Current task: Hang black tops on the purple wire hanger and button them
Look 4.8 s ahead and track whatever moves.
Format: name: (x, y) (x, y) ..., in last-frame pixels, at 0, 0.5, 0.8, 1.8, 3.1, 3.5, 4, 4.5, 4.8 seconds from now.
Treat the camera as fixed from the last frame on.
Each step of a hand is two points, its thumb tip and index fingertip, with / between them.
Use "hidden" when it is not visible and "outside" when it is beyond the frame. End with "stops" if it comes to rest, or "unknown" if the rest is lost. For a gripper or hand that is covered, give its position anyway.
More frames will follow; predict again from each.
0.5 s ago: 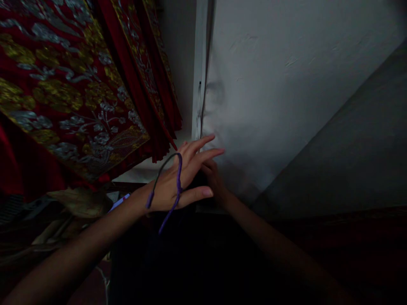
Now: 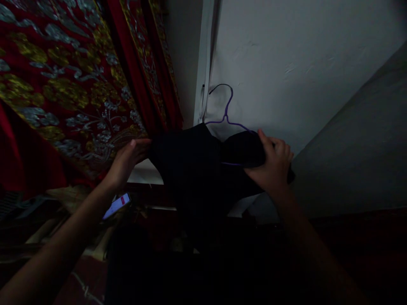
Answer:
black short-sleeved top: (203, 182) (188, 188) (186, 186) (179, 186) (199, 186) (197, 185) (196, 183) (199, 182) (199, 181)
purple wire hanger: (226, 127) (207, 125) stops
left hand: (138, 141)/(150, 142) (164, 183)/(161, 177) (163, 203)/(162, 200) (176, 233)/(170, 218) (198, 214)/(200, 209) (198, 211)/(200, 213) (202, 219)/(201, 223) (206, 217)/(205, 222) (207, 210)/(207, 212)
right hand: (244, 161)/(260, 131) (234, 166)/(239, 131) (218, 198)/(214, 192) (203, 205)/(203, 205) (199, 214)/(200, 218) (201, 200)/(201, 206) (210, 150)/(210, 156) (216, 145)/(215, 150) (216, 149)/(215, 155)

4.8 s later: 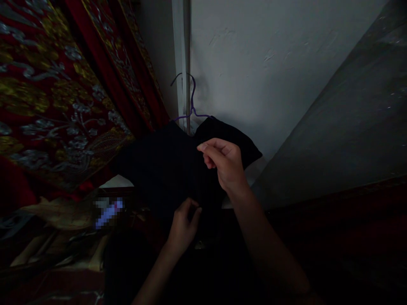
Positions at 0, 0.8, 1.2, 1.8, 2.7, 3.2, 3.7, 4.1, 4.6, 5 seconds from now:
black short-sleeved top: (188, 180) (191, 180) (186, 181) (186, 219) (181, 247) (196, 250) (183, 213) (180, 204) (191, 208) (187, 200)
left hand: (200, 207)/(200, 209) (168, 134)/(169, 136) unknown
right hand: (200, 145)/(200, 151) (191, 166)/(192, 171) (187, 197)/(191, 203) (204, 209)/(204, 213) (180, 213)/(176, 215) (197, 233)/(200, 224) (207, 167)/(193, 159) (201, 162)/(189, 156) (220, 165)/(221, 167) (215, 167)/(218, 167)

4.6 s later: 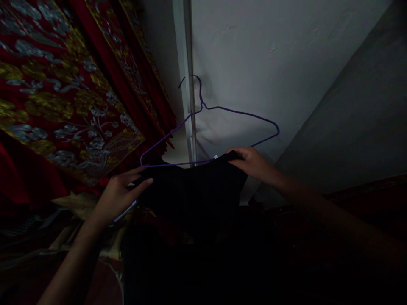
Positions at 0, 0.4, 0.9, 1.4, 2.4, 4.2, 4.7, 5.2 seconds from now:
black short-sleeved top: (197, 202) (193, 194) (196, 191) (186, 196) (207, 185) (211, 170) (219, 175) (235, 197)
purple wire hanger: (205, 119) (201, 119) (203, 119) (199, 120) (194, 116) (198, 116) (209, 105) (205, 124)
left hand: (153, 181)/(152, 183) (147, 172)/(143, 167) (157, 166)/(148, 168) (138, 180)/(130, 177) (168, 129)/(172, 128) (146, 148)/(146, 150) (129, 132)/(132, 136) (164, 145)/(166, 139)
right hand: (225, 160)/(226, 162) (220, 162)/(223, 163) (222, 160)/(224, 161) (212, 155)/(227, 165) (256, 141)/(247, 131) (282, 156)/(267, 157) (319, 142)/(312, 143) (303, 168)/(292, 147)

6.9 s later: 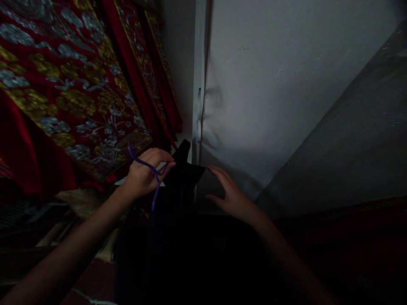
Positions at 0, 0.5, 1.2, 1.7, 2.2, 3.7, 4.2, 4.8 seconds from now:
black short-sleeved top: (181, 216) (151, 227) (160, 185) (178, 179) (176, 186) (173, 187) (178, 184) (198, 180)
purple wire hanger: (157, 180) (131, 182) (171, 121) (197, 121) (196, 126) stops
left hand: (172, 165)/(174, 163) (161, 173)/(161, 175) unknown
right hand: (208, 195)/(206, 167) (192, 178)/(195, 153) (229, 147)/(224, 128) (243, 152)/(244, 137) (231, 192)/(239, 184) (195, 203)/(193, 204) (198, 204)/(197, 208) (196, 205)/(195, 211)

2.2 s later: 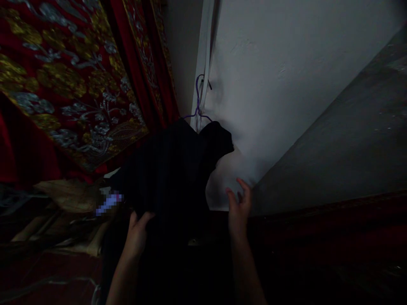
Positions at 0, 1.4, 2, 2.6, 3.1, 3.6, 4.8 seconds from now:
black short-sleeved top: (172, 180) (168, 181) (174, 178) (195, 175) (191, 177) (193, 173) (179, 174)
left hand: (153, 209)/(149, 206) (162, 231)/(156, 219) (145, 209)/(131, 201) (192, 202)/(194, 201) (193, 202)/(193, 204) (194, 179)/(196, 172) unknown
right hand: (227, 188)/(234, 180) (191, 197)/(189, 198) (194, 198)/(193, 203) (193, 199)/(191, 205) (201, 155)/(199, 159) (204, 146)/(202, 152) (187, 197)/(188, 202)

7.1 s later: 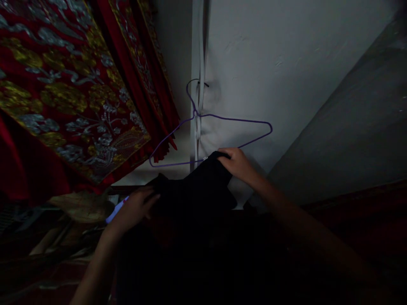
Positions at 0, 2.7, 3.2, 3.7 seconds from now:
black short-sleeved top: (194, 203) (190, 197) (195, 231) (200, 186)
purple wire hanger: (199, 125) (147, 147) (179, 191) (224, 130)
left hand: (161, 198)/(158, 197) (159, 134)/(157, 137) (212, 163)/(236, 184) (140, 156)/(162, 162)
right hand: (218, 157)/(217, 162) (272, 186)/(228, 196) unknown

